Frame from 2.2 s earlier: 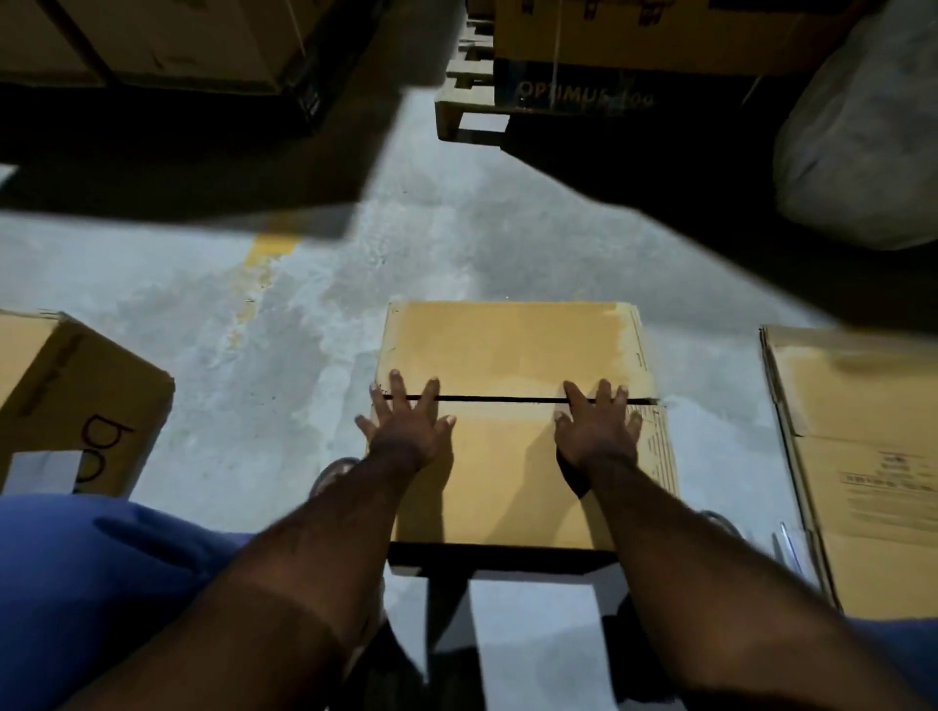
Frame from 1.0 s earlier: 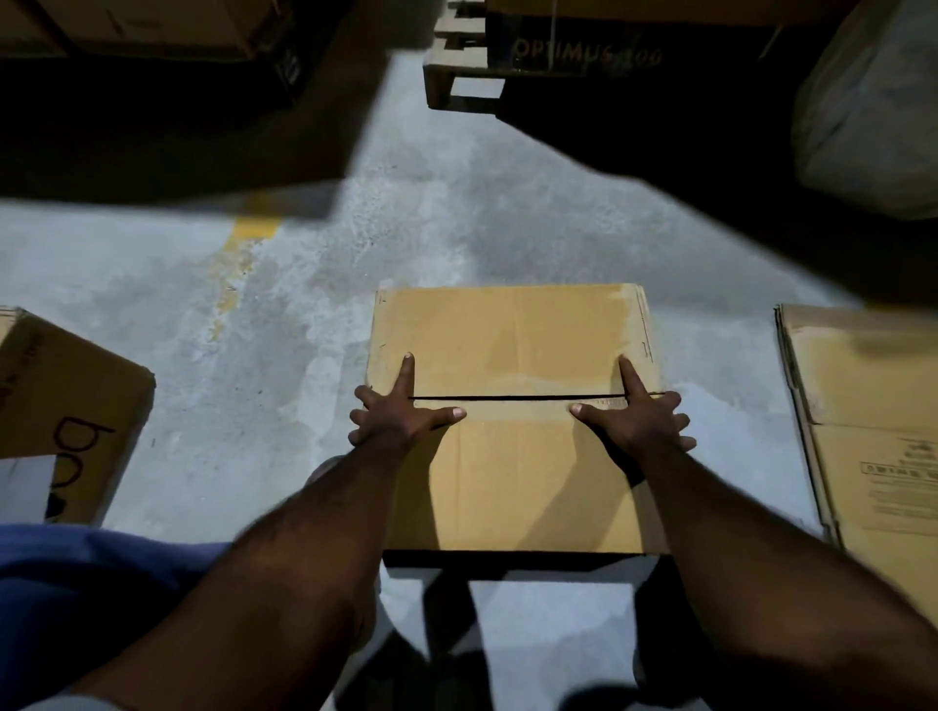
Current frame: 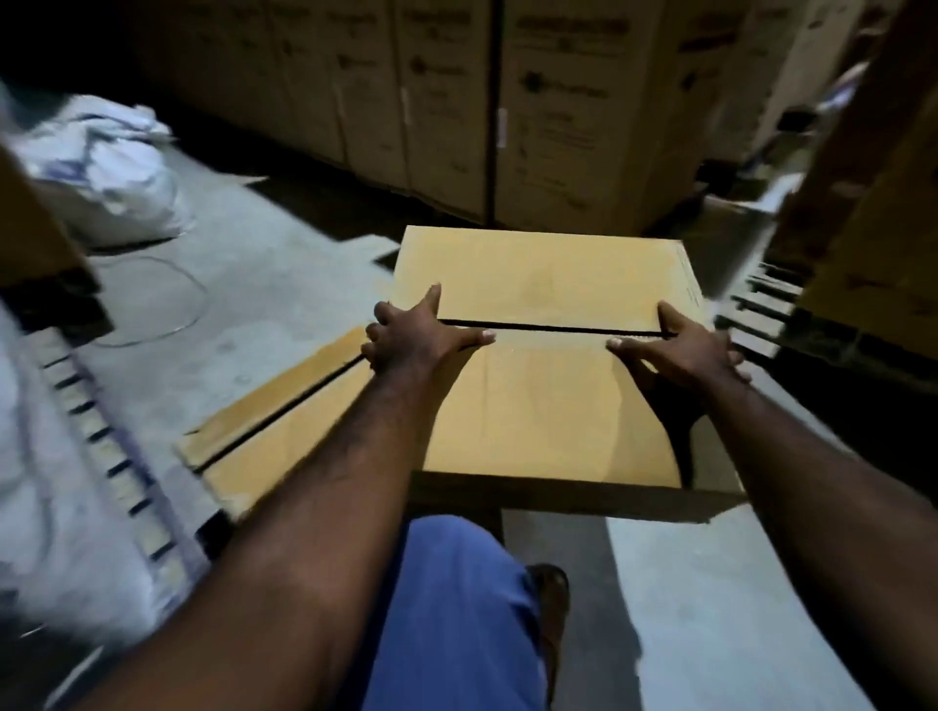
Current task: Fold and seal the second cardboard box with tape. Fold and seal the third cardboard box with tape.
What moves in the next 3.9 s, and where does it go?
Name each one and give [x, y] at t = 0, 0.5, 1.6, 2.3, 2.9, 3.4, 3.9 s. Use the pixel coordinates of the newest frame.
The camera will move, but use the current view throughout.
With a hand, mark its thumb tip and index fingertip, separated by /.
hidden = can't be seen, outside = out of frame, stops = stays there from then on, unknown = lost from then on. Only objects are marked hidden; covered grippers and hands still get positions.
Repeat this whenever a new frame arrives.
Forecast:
plain-topped cardboard box: [550, 367] [292, 375] [280, 377] [269, 381] [269, 381] hidden hidden
left hand: [493, 334]/[435, 287] [229, 362]/[159, 358] [230, 388]/[175, 389] [296, 380]/[247, 367] [640, 390]/[593, 394] outside outside
right hand: [606, 343]/[659, 310] [323, 323]/[352, 279] [345, 412]/[297, 378] [379, 438]/[328, 391] [671, 493]/[639, 418] outside outside

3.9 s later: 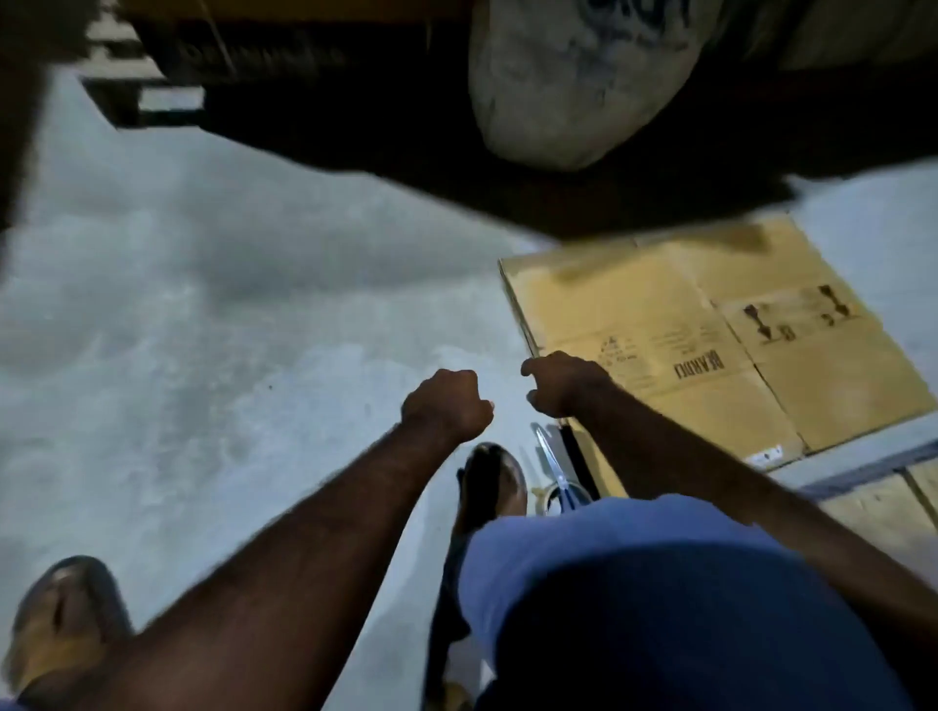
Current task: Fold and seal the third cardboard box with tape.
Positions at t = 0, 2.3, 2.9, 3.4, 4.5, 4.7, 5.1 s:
cardboard box with fragile sticker: [711, 344] [682, 367] [684, 359] [681, 361] [700, 248] [506, 255] outside
left hand: [487, 400]/[468, 390] [598, 489]/[610, 456] [613, 449]/[625, 425] [605, 445]/[621, 425] [638, 270]/[640, 308] [437, 338]/[477, 374] outside/[103, 514]
right hand: [536, 396]/[527, 370] [654, 480]/[672, 504] [683, 484]/[648, 479] [691, 497]/[665, 505] [738, 195]/[766, 167] [453, 318]/[442, 302] outside

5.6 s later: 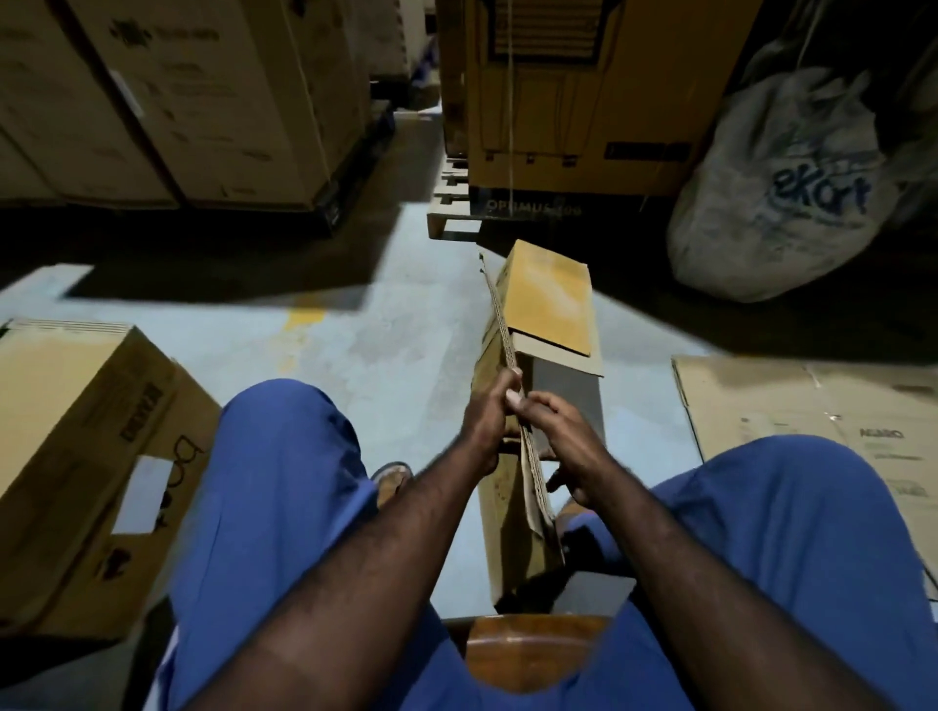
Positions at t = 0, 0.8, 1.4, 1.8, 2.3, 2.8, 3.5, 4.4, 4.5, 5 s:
cardboard box with fragile sticker: [535, 396] [536, 398] [536, 407] [544, 375] [530, 391] [510, 389] [507, 381] stops
left hand: [517, 372]/[530, 394] [511, 387]/[515, 405] [476, 383]/[471, 384] [431, 369]/[428, 371] [418, 398]/[409, 395] [416, 388]/[385, 373] [413, 349]/[386, 343] [457, 332]/[462, 380] [471, 322]/[470, 365] [498, 412]/[483, 372]
right hand: [511, 392]/[517, 397] [516, 422]/[527, 402] [585, 405]/[576, 393] [653, 396]/[652, 386] [660, 388]/[667, 384] [596, 346]/[589, 346] [522, 470]/[504, 416] [549, 498]/[533, 419] [542, 480]/[540, 444] [624, 386]/[615, 378]

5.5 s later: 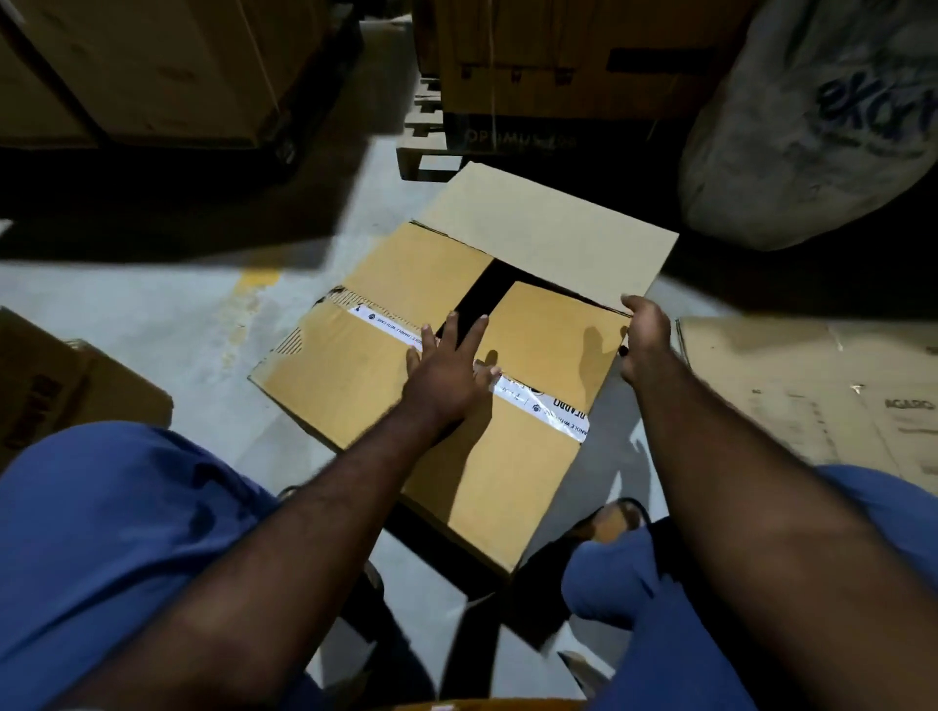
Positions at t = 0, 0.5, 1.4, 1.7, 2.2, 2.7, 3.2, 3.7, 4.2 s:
cardboard box with fragile sticker: [476, 359] [469, 369] [463, 380] [477, 388] [486, 387] [485, 387] [489, 399] stops
left hand: [494, 366]/[480, 317] [513, 378]/[492, 331] [401, 325]/[370, 287] [406, 295]/[377, 281] [387, 303]/[339, 311] [378, 347]/[312, 361] [396, 339]/[325, 329] [684, 329]/[651, 297] [788, 494]/[784, 467]
right hand: [619, 301]/[616, 307] [687, 300]/[651, 303] [563, 390]/[582, 369] [566, 394]/[582, 370] [579, 346]/[596, 332] [567, 341]/[580, 321] [584, 354]/[604, 340] [720, 307]/[710, 299] [832, 488]/[817, 475]

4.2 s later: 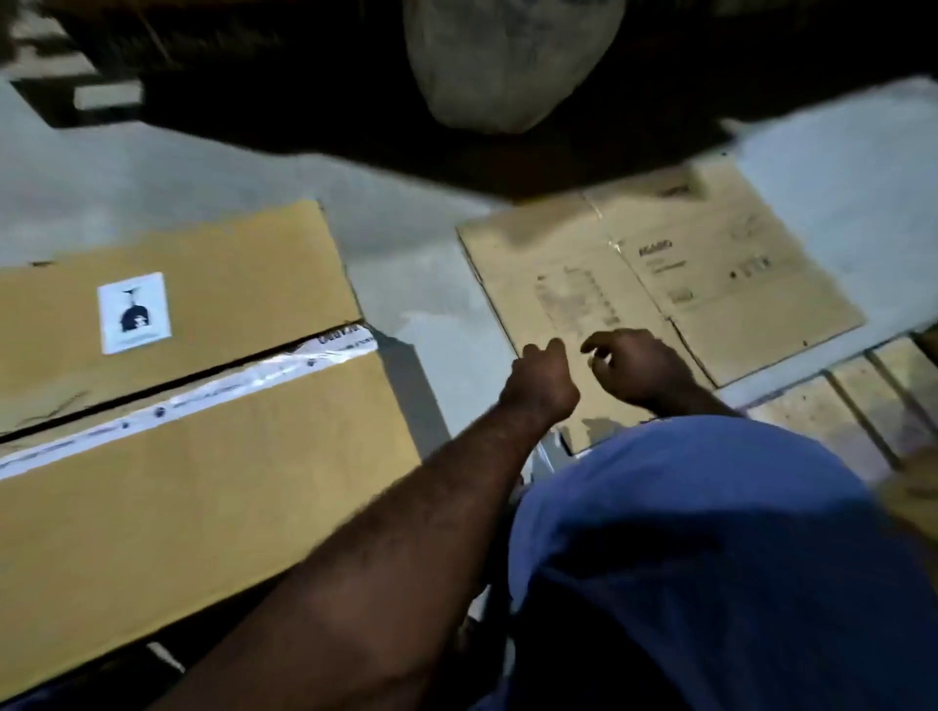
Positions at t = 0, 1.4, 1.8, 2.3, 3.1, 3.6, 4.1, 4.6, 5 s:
blue-handled scissors: hidden [557, 498] [556, 493] [586, 416] [272, 417] [251, 499] [212, 491] stops
brown tape roll: hidden hidden hidden [575, 436] [75, 505] outside outside outside [17, 491]
left hand: [559, 384]/[553, 356] [547, 490]/[541, 485] [550, 496]/[546, 487] [578, 401]/[557, 400] outside outside outside outside outside
right hand: [593, 362]/[582, 352] [553, 464]/[562, 479] [556, 461]/[565, 482] [568, 362]/[577, 383] [65, 378]/[139, 416] [87, 545]/[127, 540] [40, 583]/outside [51, 564]/[29, 454] [61, 550]/[66, 446]

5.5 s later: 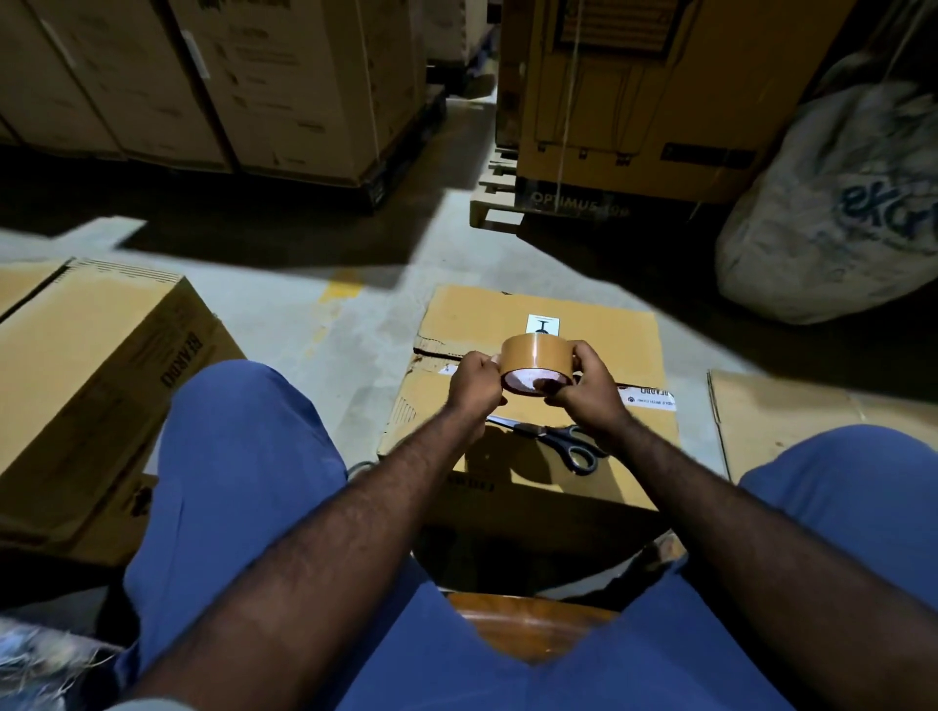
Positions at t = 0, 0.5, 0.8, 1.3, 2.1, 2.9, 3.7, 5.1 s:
brown tape roll: [535, 365] [529, 350] [544, 365] [535, 322] [514, 348] [493, 352] stops
left hand: [488, 359]/[498, 372] [480, 337]/[475, 347] [454, 328]/[452, 342] [448, 299]/[444, 313] [434, 326]/[427, 332] [410, 340]/[405, 345] [402, 352]/[377, 353] [440, 346]/[414, 361]
right hand: [542, 390]/[552, 354] [541, 375]/[539, 344] [564, 371]/[562, 348] [542, 350]/[541, 326] [513, 365]/[525, 337] [484, 372]/[500, 330] [487, 371]/[498, 327] [515, 363]/[519, 335]

